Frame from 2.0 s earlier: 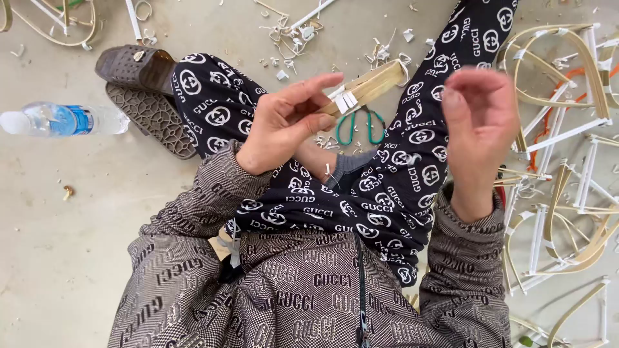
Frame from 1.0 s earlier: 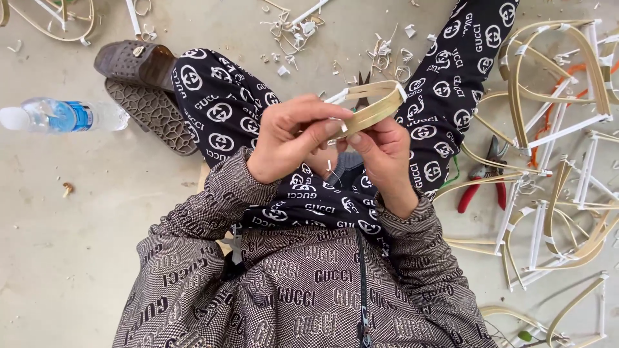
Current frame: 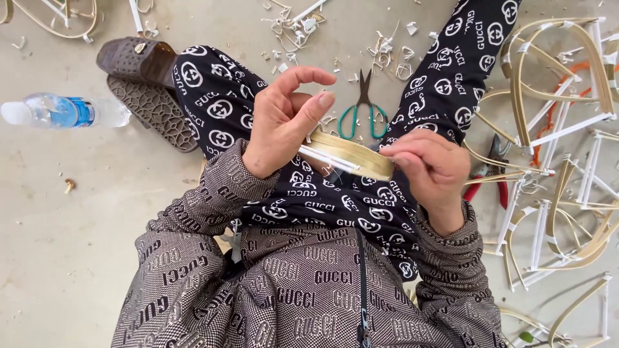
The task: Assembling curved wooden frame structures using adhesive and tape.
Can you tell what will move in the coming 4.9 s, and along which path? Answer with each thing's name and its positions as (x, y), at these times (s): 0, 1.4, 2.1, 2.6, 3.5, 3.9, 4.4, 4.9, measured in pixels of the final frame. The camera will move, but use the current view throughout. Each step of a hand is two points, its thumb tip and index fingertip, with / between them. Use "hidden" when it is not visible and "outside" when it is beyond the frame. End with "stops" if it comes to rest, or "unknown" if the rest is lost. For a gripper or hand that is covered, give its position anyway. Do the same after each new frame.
single bamboo arch frame with white crossbar: (346, 152) (313, 43) outside hidden hidden hidden hidden hidden
single bamboo arch frame with white crossbar: (344, 161) (373, 107) (381, 146) (398, 162) (402, 162) (386, 143) hidden hidden
left hand: (327, 98)/(331, 80) (273, 51)/(266, 14) (358, 43)/(383, 9) unknown
right hand: (395, 155)/(390, 146) (394, 147)/(392, 141) (476, 154)/(461, 150) (474, 173)/(457, 173) (535, 147)/(472, 104) (553, 136)/(483, 81) (493, 133)/(490, 124) (507, 110)/(513, 106)

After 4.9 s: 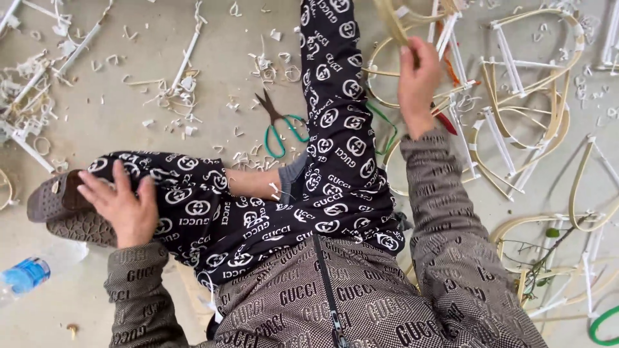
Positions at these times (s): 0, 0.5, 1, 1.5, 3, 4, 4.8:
double bamboo arch frame with white tape bands: (416, 15) (289, 69) (278, 95) (287, 106) (293, 105) (252, 91) (256, 92)
left hand: (148, 181)/(119, 163) (220, 138)/(206, 101) (228, 168)/(226, 136) (233, 173)/(251, 150) (243, 157)/(255, 132) (218, 117)/(232, 103) (217, 131)/(227, 119)
right hand: (400, 53)/(403, 46) (382, 92)/(366, 89) (384, 92)/(363, 91) (382, 97)/(359, 105) (302, 93)/(296, 85) (327, 110)/(308, 104) (345, 103)/(331, 115)

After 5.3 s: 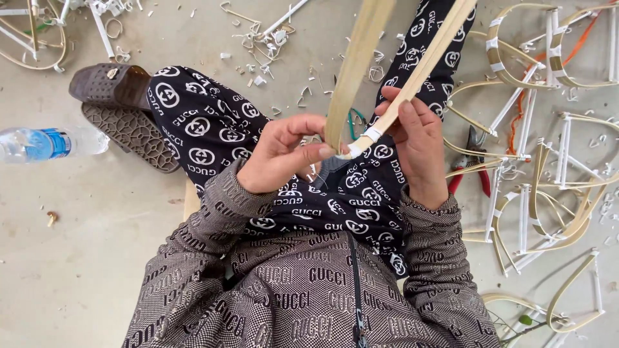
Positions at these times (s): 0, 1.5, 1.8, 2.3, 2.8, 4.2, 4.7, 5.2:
double bamboo arch frame with white tape bands: (387, 68) (265, 89) (232, 79) (274, 79) (417, 128) (465, 146) (460, 161) (467, 175)
dark grey-green cloth: hidden hidden hidden (416, 233) (462, 192) (382, 134) (470, 89) (474, 96)
left hand: (328, 149)/(338, 138) (278, 129)/(283, 125) (277, 127)/(285, 117) (295, 121)/(303, 117) (353, 147)/(362, 137) (353, 173)/(365, 165) (350, 185)/(368, 170) (347, 192)/(366, 175)
right hand: (409, 102)/(388, 91) (346, 120)/(357, 105) (444, 117)/(447, 108) (427, 232)/(431, 222) (448, 205)/(465, 199) (396, 122)/(418, 114) (427, 112)/(429, 103) (484, 84)/(486, 80)

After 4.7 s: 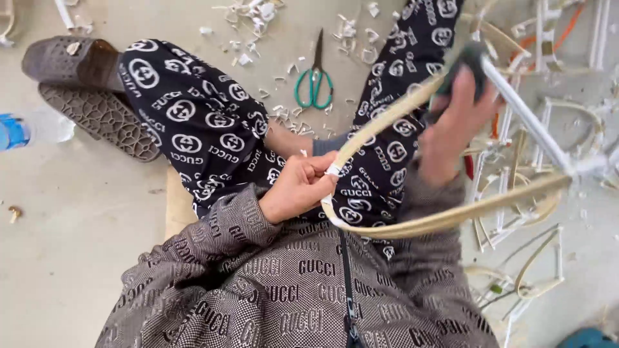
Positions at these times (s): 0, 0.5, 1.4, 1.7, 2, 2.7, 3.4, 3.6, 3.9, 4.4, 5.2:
double bamboo arch frame with white tape bands: (450, 155) (457, 170) (339, 72) (439, 142) (436, 132) (429, 99) (402, 67) (396, 61) (422, 67) (427, 67) (366, 80)
dark grey-green cloth: (462, 77) (468, 86) (382, 107) (356, 84) (347, 88) (372, 74) (381, 66) (423, 77) (375, 68) (444, 15) (454, 51)
left hand: (337, 179)/(355, 162) (334, 188)/(354, 169) (213, 122)/(271, 127) (296, 198)/(320, 177) (302, 202)/(318, 172) (294, 179)/(312, 164) (302, 152)/(325, 145) (286, 139)/(316, 143) (337, 155)/(353, 100) (340, 157)/(353, 167) (301, 117)/(315, 104)
right hand: (416, 101)/(419, 91) (478, 74)/(480, 69) (392, 104)/(375, 90) (348, 88)/(354, 71) (344, 85)/(348, 63) (367, 76)/(373, 59) (381, 78)/(381, 63) (408, 73)/(410, 57) (368, 82)/(374, 80) (426, 36)/(424, 51) (443, 55)/(445, 44)

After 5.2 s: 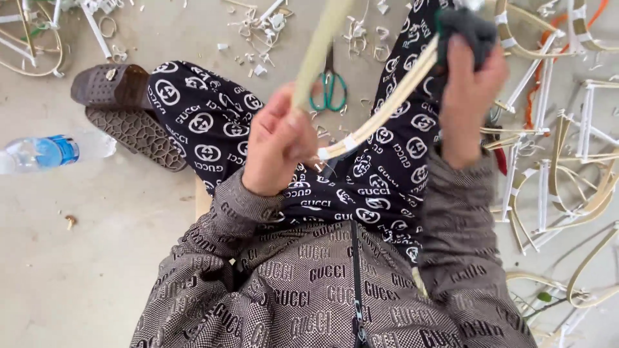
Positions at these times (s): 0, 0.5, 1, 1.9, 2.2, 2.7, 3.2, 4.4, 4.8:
double bamboo arch frame with white tape bands: (372, 77) (291, 81) (285, 58) (274, 29) (268, 36) (274, 63) (317, 99) (316, 58) (313, 112)
green-handled scissors: (329, 77) (329, 77) (329, 77) (329, 75) (341, 81) (363, 141) (353, 152) (363, 159) (338, 124)
dark grey-green cloth: (464, 41) (443, 165) stops
left hand: (305, 117)/(320, 104) (254, 66)/(273, 47) (271, 91)/(292, 67) (274, 98)/(269, 73) (273, 98)/(269, 75) (285, 111)/(279, 75) (320, 149)/(322, 113) (304, 136)/(306, 109) (309, 125)/(267, 31)
right hand: (454, 46)/(457, 34) (463, 146)/(489, 122) (350, 96)/(352, 72) (321, 107)/(337, 89) (333, 98)/(342, 92) (390, 183)/(320, 161) (396, 180)/(330, 191) (396, 188)/(342, 189) (310, 148)/(323, 133)

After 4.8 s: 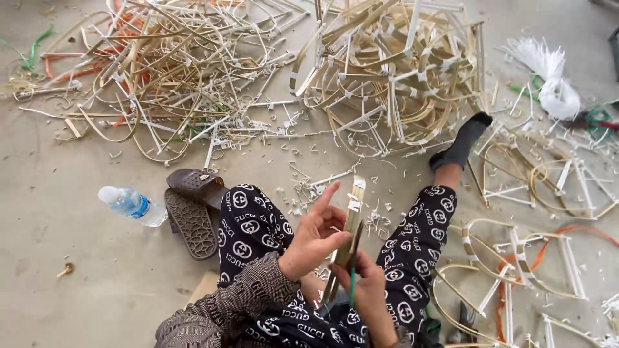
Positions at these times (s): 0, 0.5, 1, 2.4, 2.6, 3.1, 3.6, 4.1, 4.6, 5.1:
double bamboo arch frame with white tape bands: (346, 237) (331, 246) (396, 227) (351, 220) (355, 217) (385, 227) hidden hidden hidden hidden
green-handled scissors: (354, 261) (346, 273) (412, 278) (391, 248) (394, 251) (414, 245) (478, 249) (525, 252) (605, 241) (558, 235)
taped bamboo arch frame with white crossbars: (548, 263) (548, 263) (548, 263) (548, 263) (548, 263) (548, 263) (548, 263) (571, 242) (595, 202) (488, 140)
left hand: (348, 237)/(339, 184) (325, 194)/(325, 192) (309, 197)/(327, 187) (348, 284)/(363, 268) (334, 277)/(352, 268) (331, 272)/(356, 252) (321, 254)/(333, 232) (319, 257)/(332, 238) (320, 258)/(332, 237) (367, 252)/(374, 213)
right hand: (333, 268)/(344, 260) (324, 273)/(333, 268) (376, 268)/(383, 260) (392, 237)/(382, 237) (385, 245)/(377, 243) (401, 252)/(392, 248) unknown

